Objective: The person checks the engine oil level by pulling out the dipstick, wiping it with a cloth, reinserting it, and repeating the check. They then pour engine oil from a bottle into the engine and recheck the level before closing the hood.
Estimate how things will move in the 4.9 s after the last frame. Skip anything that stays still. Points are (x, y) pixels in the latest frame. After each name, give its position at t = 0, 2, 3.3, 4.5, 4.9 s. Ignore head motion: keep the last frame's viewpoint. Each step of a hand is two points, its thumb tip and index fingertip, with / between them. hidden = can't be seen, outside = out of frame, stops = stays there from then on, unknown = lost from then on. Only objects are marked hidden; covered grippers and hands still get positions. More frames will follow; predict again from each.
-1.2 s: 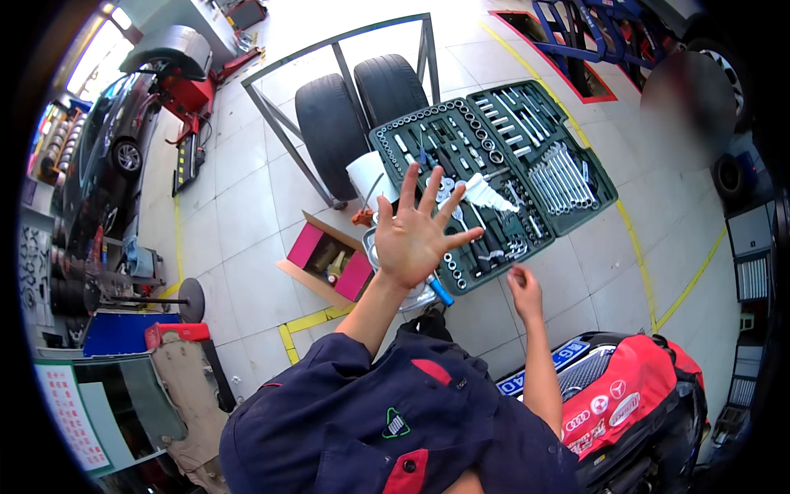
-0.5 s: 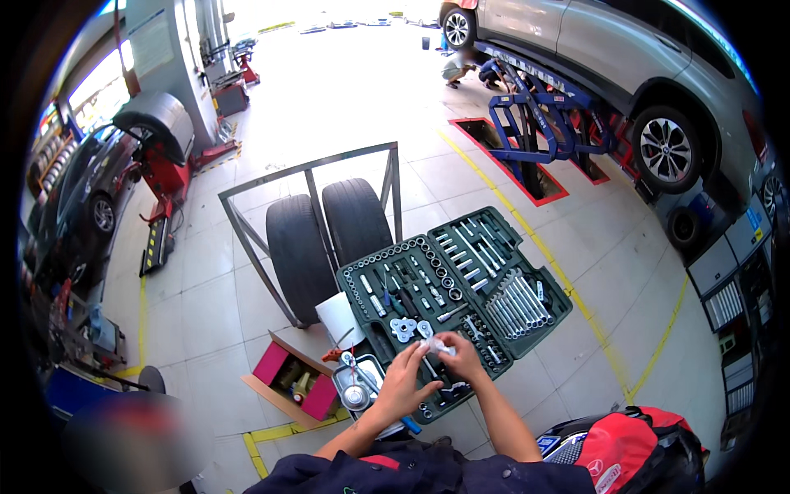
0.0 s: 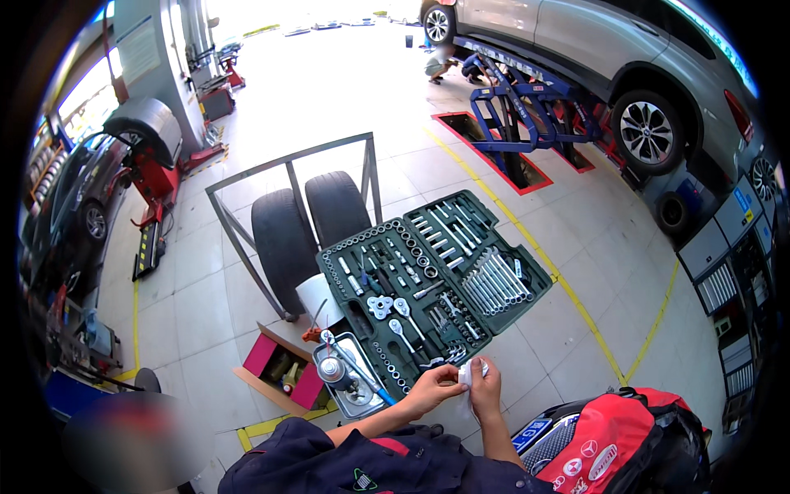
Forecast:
white paper wiping cloth: (470, 372) hidden (483, 434) (534, 390) (539, 396)
left hand: (464, 384)/(464, 378) (500, 398)/(511, 370) (492, 406)/(493, 398) (480, 379)/(493, 383) (489, 396)/(502, 388)
right hand: (477, 359)/(472, 363) (474, 399)/(475, 389) (494, 421)/(500, 394) (508, 415)/(497, 402) (495, 421)/(490, 407)

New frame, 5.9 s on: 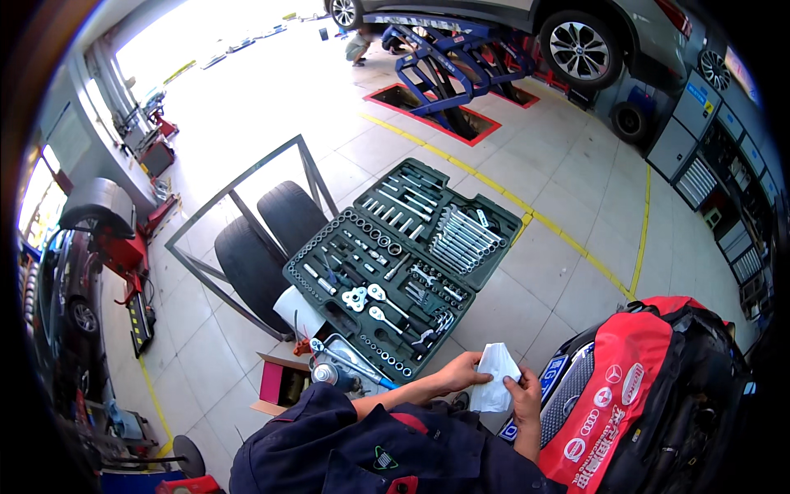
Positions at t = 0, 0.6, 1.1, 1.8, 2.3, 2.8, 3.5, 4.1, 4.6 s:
white paper wiping cloth: (495, 377) (488, 367) (485, 367) (495, 374) (482, 400) (492, 397) (525, 407) (445, 441) (471, 460)
left hand: (492, 376)/(497, 366) (473, 352)/(482, 337) (474, 360)/(483, 344) (486, 369)/(485, 362) (488, 390)/(487, 387) (484, 394)/(497, 368) (522, 405)/(524, 404) (445, 440)/(443, 437) (475, 454)/(472, 452)
right hand: (507, 377)/(511, 370) (503, 375)/(510, 356) (494, 382)/(503, 364) (508, 382)/(511, 378) (496, 385)/(503, 383) (530, 410)/(531, 404) (637, 445)/(639, 441) (692, 460)/(690, 464) (688, 450)/(687, 461)

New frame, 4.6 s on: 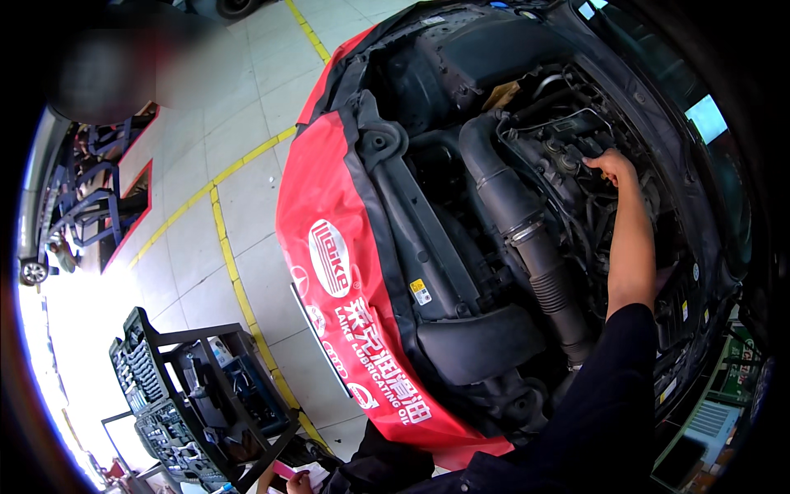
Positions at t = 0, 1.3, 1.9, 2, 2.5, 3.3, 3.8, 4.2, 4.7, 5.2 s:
white paper wiping cloth: (311, 475) (245, 432) (175, 466) (187, 464) (166, 488) outside outside outside (236, 435) (235, 453)
oil dipstick with yellow handle: hidden hidden outside outside outside outside (231, 471) (259, 441) (178, 479) outside
left hand: (303, 473)/(305, 469) (243, 439)/(243, 425) (183, 480)/(173, 461) (189, 470)/(191, 465) outside/(173, 490) outside outside outside (231, 439)/(237, 434) (233, 459)/(239, 449)

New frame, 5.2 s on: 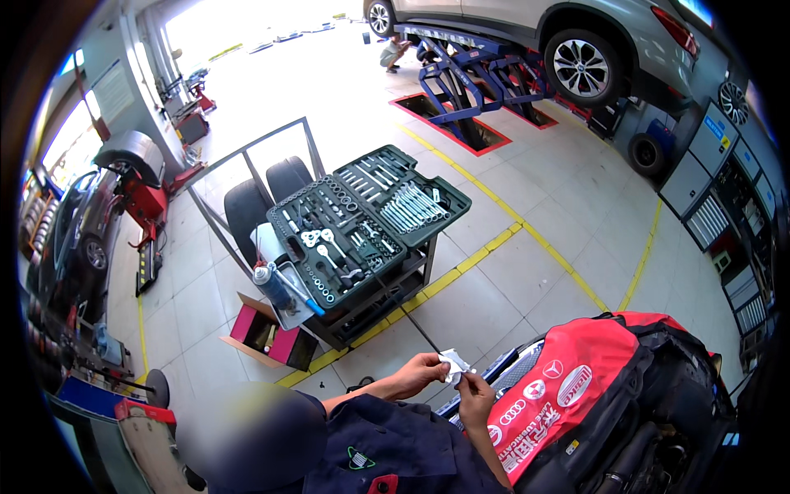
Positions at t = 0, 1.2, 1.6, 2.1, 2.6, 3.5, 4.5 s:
white paper wiping cloth: (453, 364) (284, 269) (424, 336) (321, 275) (437, 340) (273, 269) (579, 452)
oil dipstick with yellow handle: (428, 342) (423, 370) (406, 320) (417, 363) (444, 362) (445, 359) outside
left hand: (446, 362)/(457, 367) (280, 266)/(291, 260) (415, 330)/(425, 332) (316, 276)/(326, 275) (427, 333)/(436, 336) (271, 267)/(279, 263) (599, 436)/(594, 443)
right hand: (463, 377)/(461, 373) (495, 411)/(498, 407) (458, 385)/(459, 383) (509, 409)/(501, 413) (463, 381)/(460, 377) (555, 416)/(559, 414) outside

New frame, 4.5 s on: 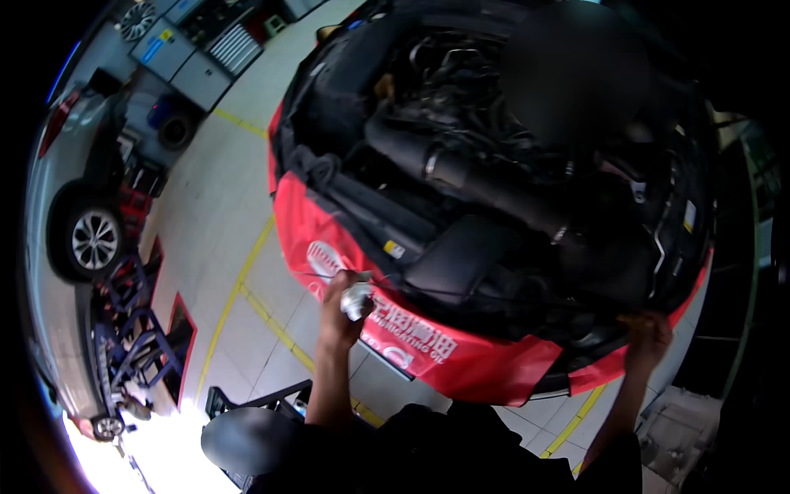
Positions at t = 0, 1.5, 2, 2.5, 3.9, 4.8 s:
white paper wiping cloth: (357, 300) (510, 72) (339, 179) (356, 234) (378, 230) (207, 375)
oil dipstick with yellow handle: (494, 298) (588, 52) (492, 30) (500, 88) hidden (250, 317)
left hand: (332, 278)/(343, 280) (520, 83)/(522, 86) (340, 170)/(335, 170) (346, 230)/(345, 229) (373, 223)/(372, 217) (168, 355)/(191, 324)

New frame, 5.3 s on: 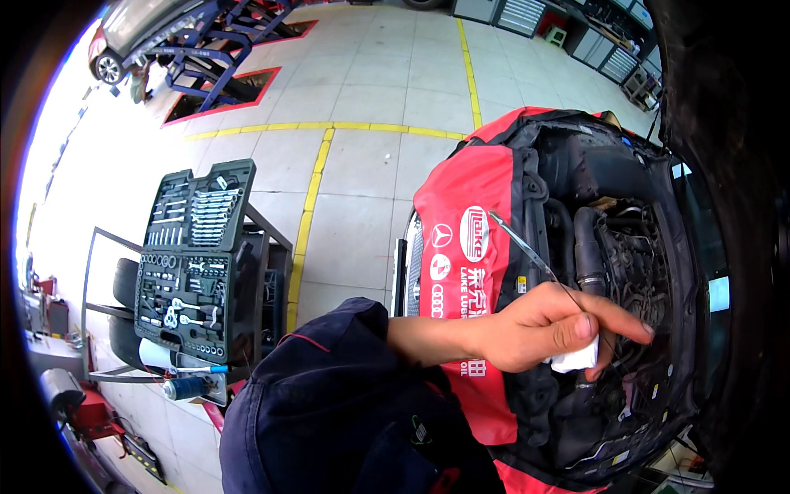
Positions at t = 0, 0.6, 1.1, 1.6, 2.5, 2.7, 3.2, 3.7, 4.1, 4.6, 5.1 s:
white paper wiping cloth: (576, 356) (591, 370) (596, 330) (501, 235) (398, 243) (365, 238) (290, 188) hidden hidden hidden hidden
oil dipstick with yellow handle: (578, 306) (597, 341) (607, 333) (524, 331) (454, 353) (442, 336) (393, 294) (354, 231) (351, 215) (362, 132) (424, 109)
left hand: (585, 324)/(633, 337) (604, 345)/(644, 364) (603, 304)/(624, 320) (510, 215)/(516, 201) (419, 230)/(424, 174) (378, 218)/(383, 182) (281, 170)/(296, 180) (254, 150)/(256, 161) (239, 168)/(240, 176) (259, 111)/(266, 115) (260, 98)/(273, 100)

